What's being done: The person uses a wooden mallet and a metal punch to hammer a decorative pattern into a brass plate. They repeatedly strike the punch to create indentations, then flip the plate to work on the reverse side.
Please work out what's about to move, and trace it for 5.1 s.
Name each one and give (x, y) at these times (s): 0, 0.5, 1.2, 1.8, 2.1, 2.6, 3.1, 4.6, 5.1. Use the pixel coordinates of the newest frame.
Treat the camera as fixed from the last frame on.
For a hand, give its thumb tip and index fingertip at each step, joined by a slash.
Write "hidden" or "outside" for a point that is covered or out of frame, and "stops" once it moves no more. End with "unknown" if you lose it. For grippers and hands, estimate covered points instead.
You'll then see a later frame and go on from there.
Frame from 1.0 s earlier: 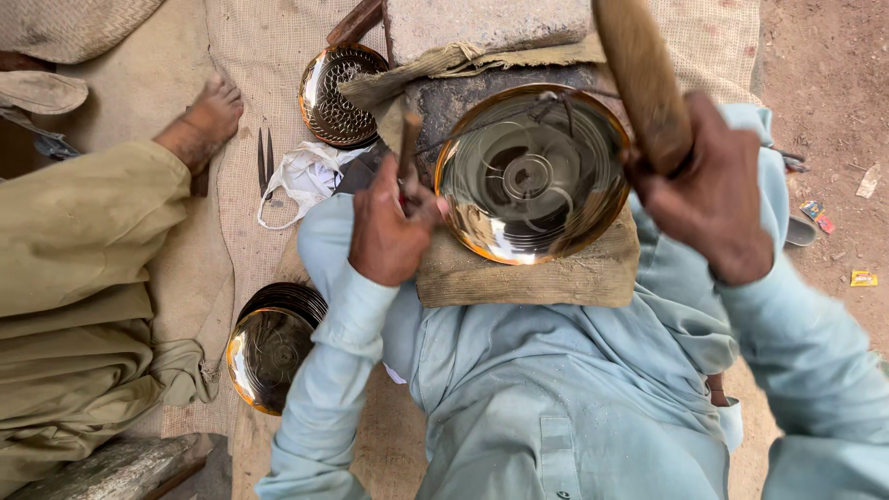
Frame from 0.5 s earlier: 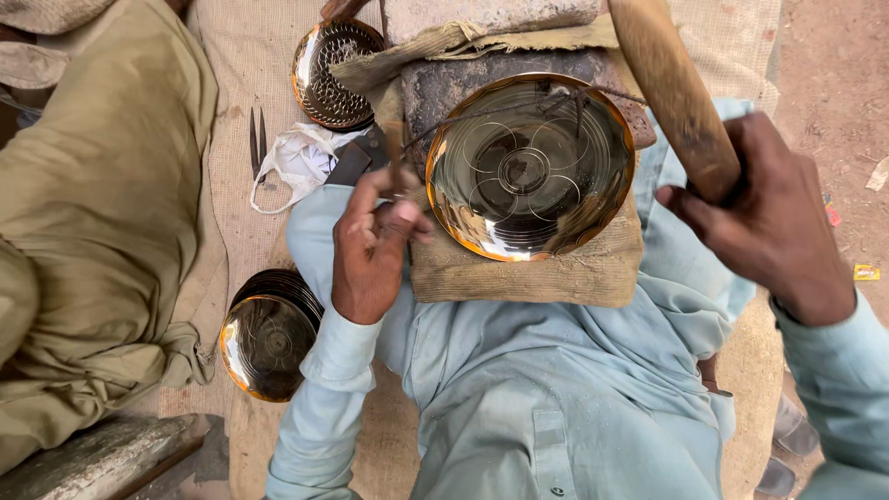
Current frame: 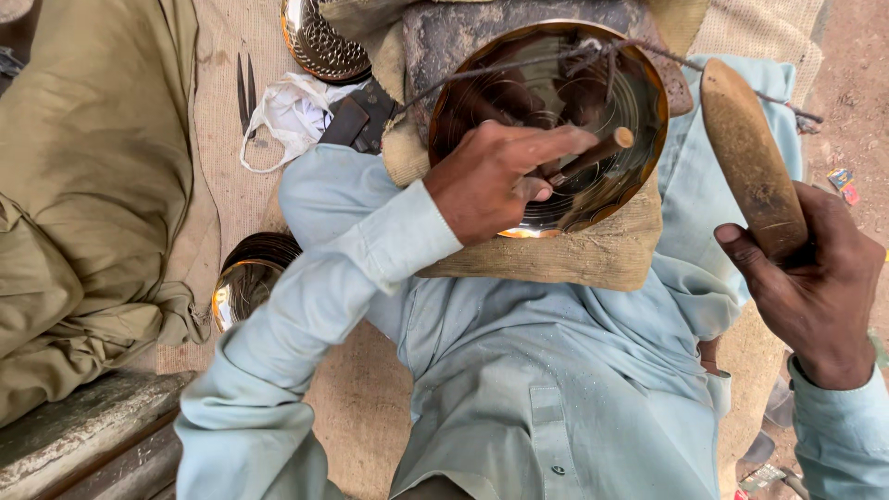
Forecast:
wooden mallet: (753, 164) (811, 180) (591, 89) (529, 94) (624, 37) (553, 94) (577, 86) (825, 114) (821, 165)
metal punch: (590, 157) (611, 163) (499, 162) (483, 166) (489, 146) (493, 166) (519, 155) (598, 144) (621, 154)
left hand: (546, 190)/(592, 136) (547, 180)/(615, 140) (521, 176)/(497, 148) (514, 178)/(475, 149) (523, 175)/(485, 131) (528, 176)/(484, 154) (541, 174)/(501, 122) (553, 181)/(603, 119) (560, 174)/(633, 122)
right hand: (722, 231)/(772, 199) (728, 220)/(755, 216) (726, 90)/(676, 33) (669, 73)/(627, 32) (685, 70)/(671, 25) (695, 76)/(651, 31) (731, 97)/(710, 46) (752, 188)/(778, 180) (734, 186)/(769, 187)

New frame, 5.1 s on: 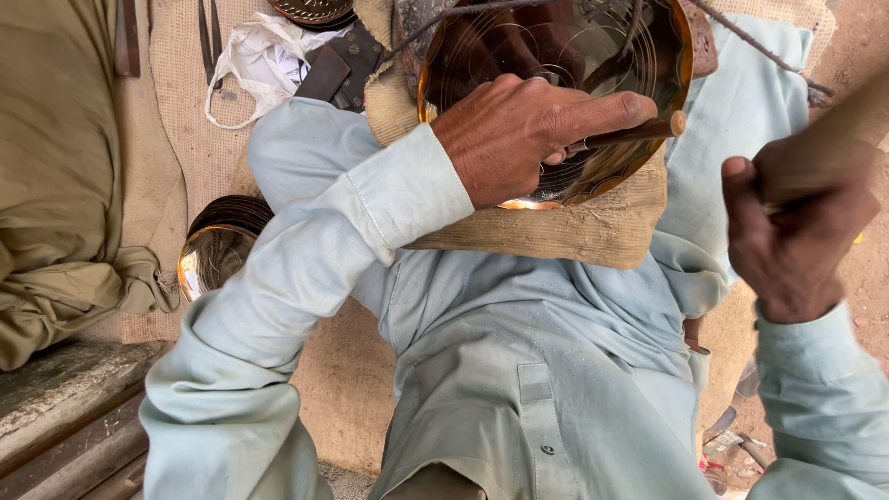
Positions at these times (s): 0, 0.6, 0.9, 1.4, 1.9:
wooden mallet: (827, 153) (585, 38) (459, 35) hidden hidden
metal punch: (628, 133) (490, 113) (470, 127) (498, 114) (535, 84)
left hand: (560, 152)/(645, 98) (520, 141)/(483, 90) (518, 141)/(466, 109) (528, 141)/(487, 92) (546, 139)/(520, 63)
right hand: (735, 171)/(771, 173) (709, 67)/(711, 18) (686, 57)/(669, 10) unknown

